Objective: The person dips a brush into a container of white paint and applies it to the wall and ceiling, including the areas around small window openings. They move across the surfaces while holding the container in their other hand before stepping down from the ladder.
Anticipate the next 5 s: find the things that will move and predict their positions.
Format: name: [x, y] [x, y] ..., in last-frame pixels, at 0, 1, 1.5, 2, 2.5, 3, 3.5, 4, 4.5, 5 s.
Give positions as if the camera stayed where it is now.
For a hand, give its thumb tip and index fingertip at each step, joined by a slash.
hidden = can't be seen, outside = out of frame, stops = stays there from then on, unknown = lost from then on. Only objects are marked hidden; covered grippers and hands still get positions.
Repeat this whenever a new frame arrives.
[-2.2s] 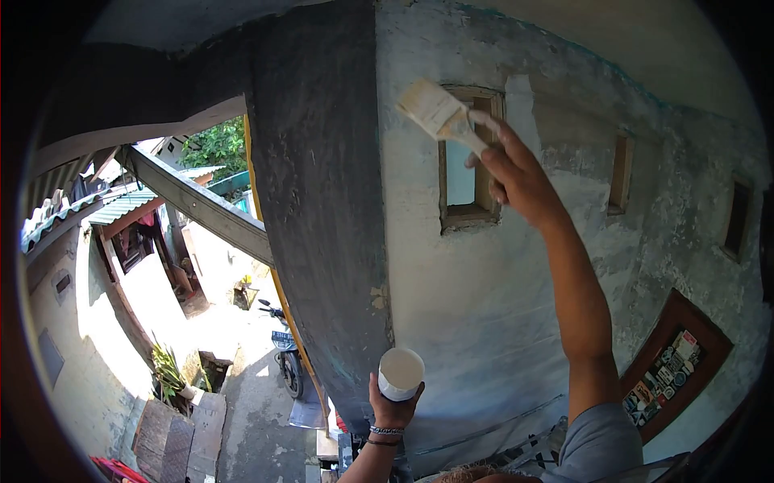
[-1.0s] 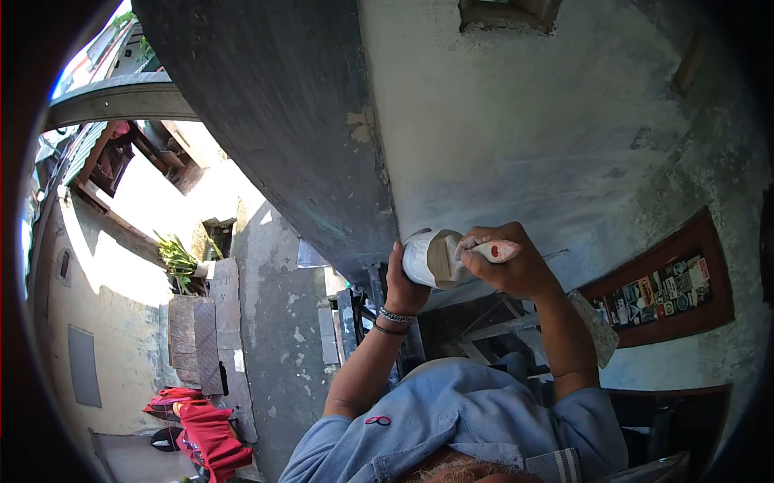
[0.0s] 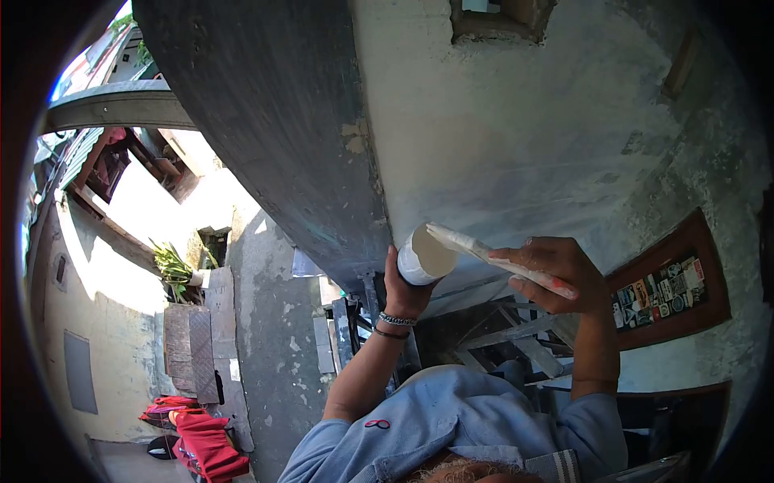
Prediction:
wide paintbrush with red-tipped handle: [486, 255] [539, 218] [602, 10] hidden hidden hidden hidden hidden hidden hidden
small white paint container: [426, 255] [439, 203] [465, 144] [435, 191] [389, 200] [382, 208] [376, 216] [376, 225] [377, 226] [370, 226]
left hand: [391, 247]/[424, 236] [402, 202]/[434, 189] [420, 146]/[456, 133] [389, 188]/[428, 170] [343, 205]/[379, 183] unknown
right hand: [516, 286]/[496, 256] [563, 267]/[556, 238] [644, 72]/[630, 34] unknown

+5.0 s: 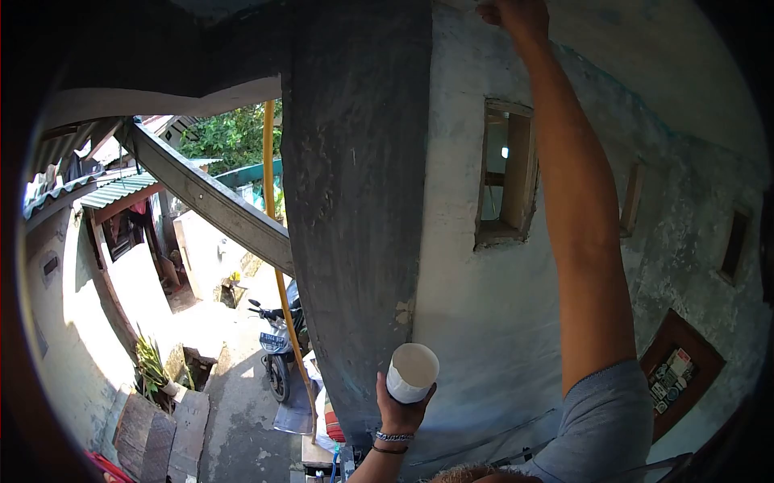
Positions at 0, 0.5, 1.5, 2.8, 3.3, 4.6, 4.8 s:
wide paintbrush with red-tipped handle: hidden hidden hidden [539, 20] [535, 30] [546, 50] [540, 95]
small white paint container: [412, 372] [413, 371] [414, 370] [409, 372] [412, 374] [422, 382] [431, 382]
right hand: outside outside outside [539, 11]/[535, 19] [521, 23]/[520, 35] [535, 49]/[533, 56] [543, 99]/[541, 97]

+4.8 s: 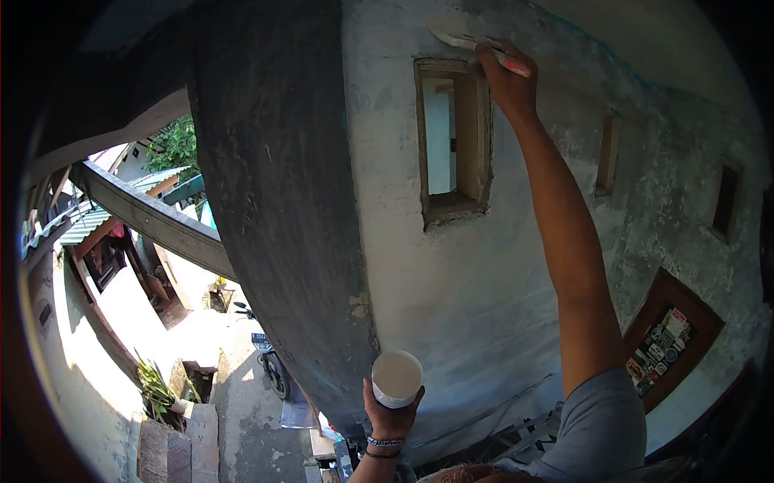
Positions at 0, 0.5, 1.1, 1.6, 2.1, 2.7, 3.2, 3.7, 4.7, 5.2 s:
wide paintbrush with red-tipped handle: [476, 45] [457, 24] [531, 10] outside outside outside outside outside [424, 19] [542, 18]
small white paint container: [397, 378] [403, 384] [384, 391] [380, 392] [377, 393] [379, 397] [389, 398] [387, 402] [391, 401] [401, 402]
left hand: [367, 380]/[392, 366] [373, 384]/[398, 370] [352, 393]/[378, 378] [347, 395]/[374, 379] [344, 397]/[370, 381] [346, 400]/[373, 384] [356, 399]/[383, 385] [353, 403]/[380, 388] [359, 400]/[385, 386] [370, 401]/[397, 388]
right hand: [480, 49]/[479, 47] [463, 24]/[459, 24] [538, 6]/[537, 8] outside [401, 6]/outside outside outside outside [422, 22]/[417, 18] [534, 11]/[529, 21]

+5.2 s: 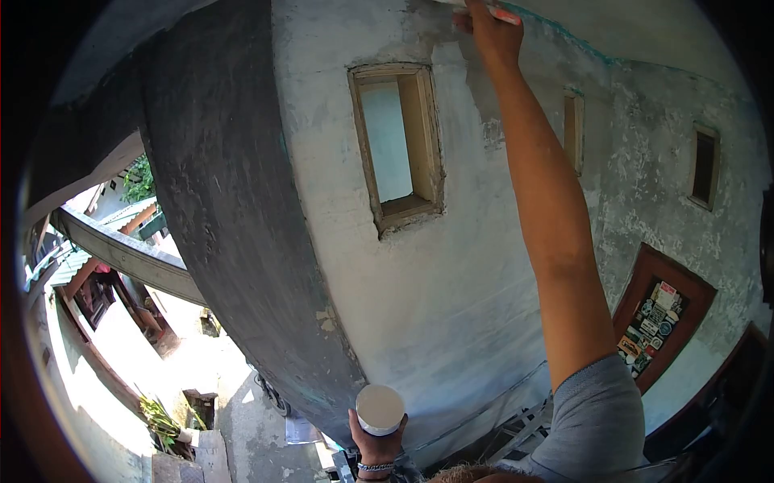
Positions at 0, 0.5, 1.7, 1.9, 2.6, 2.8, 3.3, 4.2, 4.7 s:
wide paintbrush with red-tipped handle: [474, 5] [465, 37] [399, 80] [413, 88] [447, 54] [471, 74] [474, 87] [492, 13] [475, 8]
right hand: outside/[461, 10] [474, 24]/[470, 35] [399, 97]/[401, 84] [409, 104]/[413, 87] [453, 63]/[450, 56] [475, 80]/[471, 72] [479, 93]/[475, 85] outside/[444, 10] [456, 5]/[452, 11]

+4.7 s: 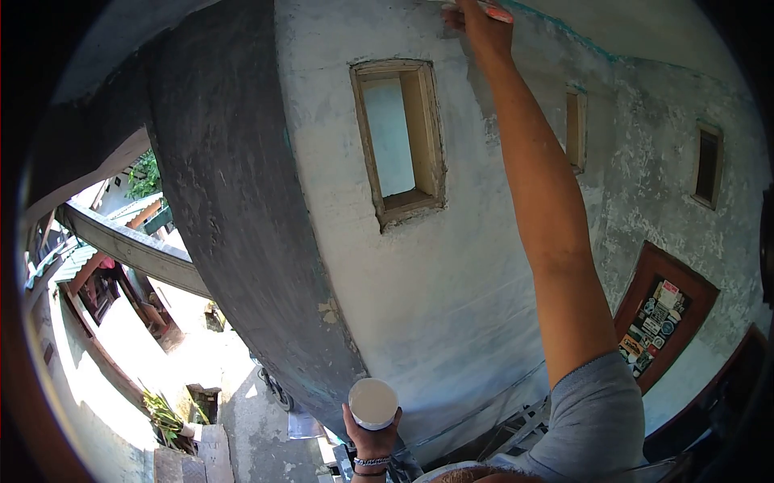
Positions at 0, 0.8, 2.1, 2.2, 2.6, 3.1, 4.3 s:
wide paintbrush with red-tipped handle: [474, 5] [467, 18] [491, 144] [493, 196] [499, 291] hidden [514, 367]
small white paint container: [373, 403] [377, 403] [402, 402] [403, 403] [403, 405] [399, 402] [433, 398]
left hand: [342, 406]/[367, 391] [348, 407]/[373, 392] [376, 398]/[399, 388] [378, 399]/[401, 389] [378, 401]/[401, 391] [373, 399]/[397, 388] [406, 391]/[431, 385]
right hand: [455, 2]/[451, 8] [447, 9]/[443, 15] [496, 156]/[492, 149] [497, 208]/[494, 198] [506, 288]/[503, 297] [514, 41]/[509, 49] [531, 369]/[526, 365]

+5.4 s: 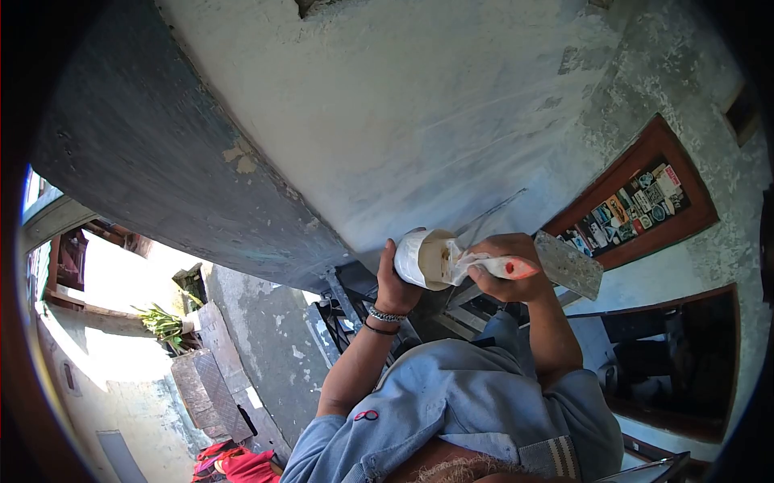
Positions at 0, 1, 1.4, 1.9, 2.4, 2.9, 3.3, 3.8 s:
wide paintbrush with red-tipped handle: [463, 263] [500, 252] [478, 259] [485, 292] [461, 261] [441, 222] [452, 206] hidden
small white paint container: [424, 258] [430, 256] [428, 256] [416, 250] [403, 253] [368, 249] [380, 225] [390, 176]
left hand: [388, 240]/[424, 231] [392, 239]/[429, 234] [394, 241]/[427, 235] [382, 240]/[416, 231] [368, 247]/[399, 234] [333, 246]/[361, 231] [344, 219]/[377, 205] [352, 174]/[385, 160]
right hand: [473, 271]/[472, 260] [512, 252]/[513, 249] [503, 281]/[488, 260] [515, 313]/[482, 310] [498, 292]/[483, 264] [486, 237]/[468, 215] [490, 197]/[476, 189] unknown

